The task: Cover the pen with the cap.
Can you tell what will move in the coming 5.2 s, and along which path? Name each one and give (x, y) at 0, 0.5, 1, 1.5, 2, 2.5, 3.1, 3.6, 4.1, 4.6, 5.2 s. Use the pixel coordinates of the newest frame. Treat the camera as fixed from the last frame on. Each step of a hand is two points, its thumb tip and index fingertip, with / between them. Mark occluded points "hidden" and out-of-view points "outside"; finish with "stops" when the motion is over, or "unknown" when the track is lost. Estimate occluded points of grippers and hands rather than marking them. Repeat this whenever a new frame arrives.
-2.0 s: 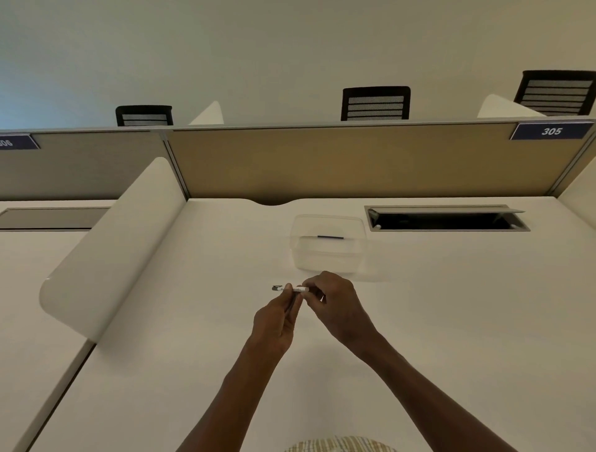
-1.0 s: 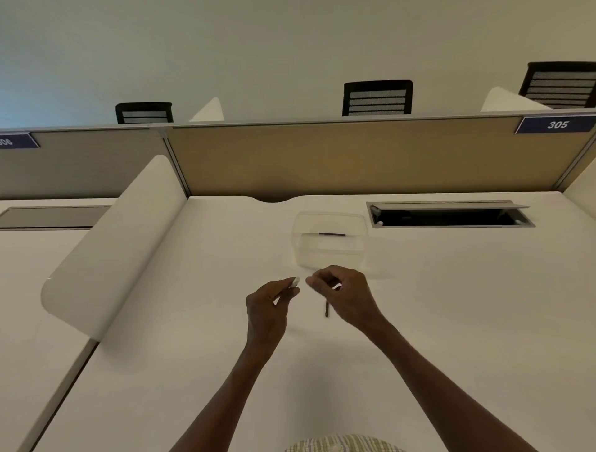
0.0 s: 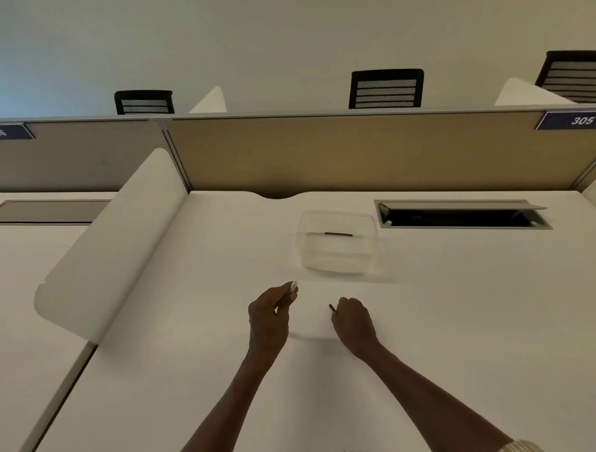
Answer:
white pen with black cap: (284, 298) (288, 295) (292, 296) (294, 300) (293, 301) (288, 303) (281, 302) (276, 301) (279, 296) (284, 277) (275, 272)
thin black pen refill: (334, 310) (335, 284) (323, 281) (326, 289) (330, 289) hidden hidden hidden hidden hidden hidden
left hand: (293, 296)/(295, 281) (295, 291)/(299, 277) (299, 291)/(304, 276) (302, 295)/(310, 280) (308, 296)/(318, 281) (313, 295)/(321, 284) (308, 295)/(316, 288) (311, 298)/(317, 291) (311, 292)/(318, 292) (298, 279)/(288, 264) (291, 270)/(300, 268)
right hand: (339, 311)/(342, 315) (341, 285)/(339, 290) (329, 278)/(328, 278) (331, 282)/(330, 282) (331, 285)/(325, 281) (323, 293)/(321, 287) (325, 294)/(330, 298) (321, 289)/(325, 312) (324, 291)/(337, 300) (321, 273)/(333, 292) (318, 278)/(320, 278)

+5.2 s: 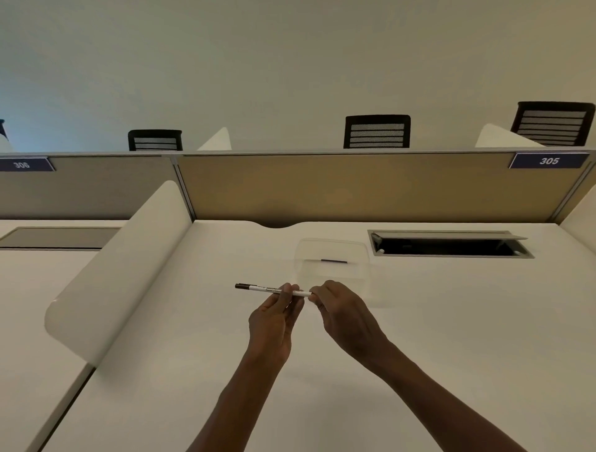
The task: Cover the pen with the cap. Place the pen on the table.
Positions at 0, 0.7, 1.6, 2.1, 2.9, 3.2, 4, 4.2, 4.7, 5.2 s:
white pen with black cap: (274, 291) (269, 285) (268, 285) (272, 289) (266, 285) (269, 286) (268, 285) (269, 285) (274, 296) (309, 293)
left hand: (288, 288)/(296, 287) (283, 286)/(289, 282) (284, 285)/(290, 281) (286, 290)/(292, 285) (283, 284)/(290, 281) (284, 288)/(289, 284) (282, 286)/(288, 283) (282, 287)/(290, 283) (288, 295)/(295, 293) (301, 295)/(311, 295)
right hand: (313, 296)/(315, 296) (307, 284)/(311, 310) (304, 289)/(315, 305) (309, 289)/(312, 309) (303, 287)/(313, 306) (310, 292)/(307, 307) (306, 286)/(307, 309) (309, 295)/(308, 306) (304, 288)/(307, 312) (302, 294)/(294, 286)

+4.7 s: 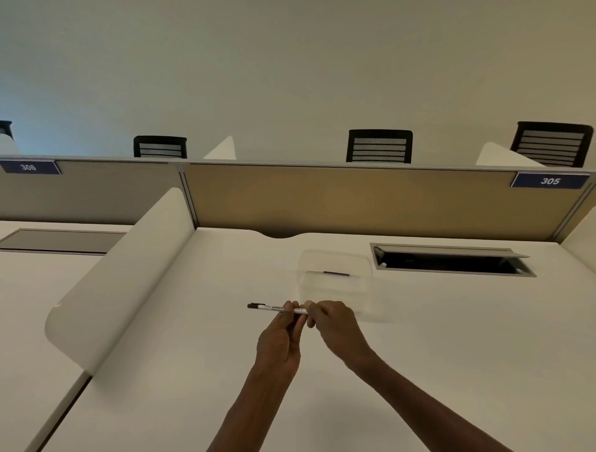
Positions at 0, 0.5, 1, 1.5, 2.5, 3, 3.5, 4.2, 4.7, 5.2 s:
white pen with black cap: (278, 308) (314, 306) (324, 307) (349, 322) (334, 311) (333, 315) hidden hidden hidden (325, 323)
left hand: (293, 307)/(300, 305) (306, 308)/(316, 308) (295, 315)/(310, 328) (279, 354)/(259, 334) (283, 358)/(258, 335) (283, 358)/(258, 334) (283, 358)/(258, 335) (283, 359)/(259, 336) (283, 360)/(259, 336) (283, 352)/(266, 337)
right hand: (310, 301)/(312, 325) (306, 307)/(299, 299) (327, 276)/(323, 277) (340, 272)/(327, 287) (332, 269)/(339, 294) (318, 266)/(329, 302) (315, 276)/(324, 311) (316, 280)/(330, 311) (318, 282)/(332, 314) (328, 276)/(329, 302)

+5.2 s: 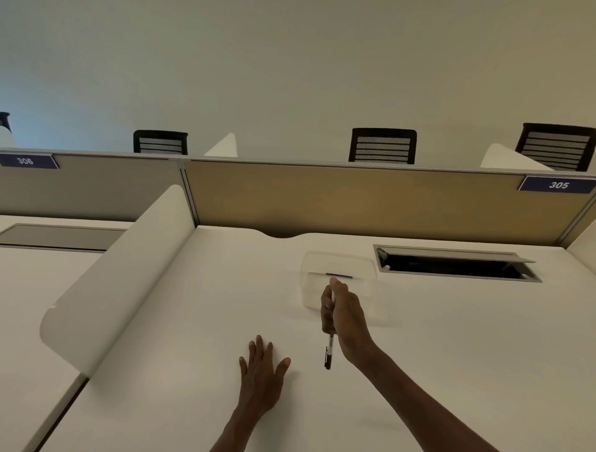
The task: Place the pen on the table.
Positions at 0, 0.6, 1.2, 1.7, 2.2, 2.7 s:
white pen with black cap: (331, 330) (326, 312) (323, 349) (337, 358) stops
left hand: (284, 357)/(268, 341) (294, 329)/(301, 326) (307, 334)/(316, 329) (303, 360)/(294, 336) (304, 372)/(292, 343) (304, 371)/(292, 342)
right hand: (334, 281)/(335, 308) (356, 291)/(342, 300) (337, 388)/(344, 385) (340, 387)/(349, 391) (338, 393)/(347, 391) (331, 390)/(347, 391)

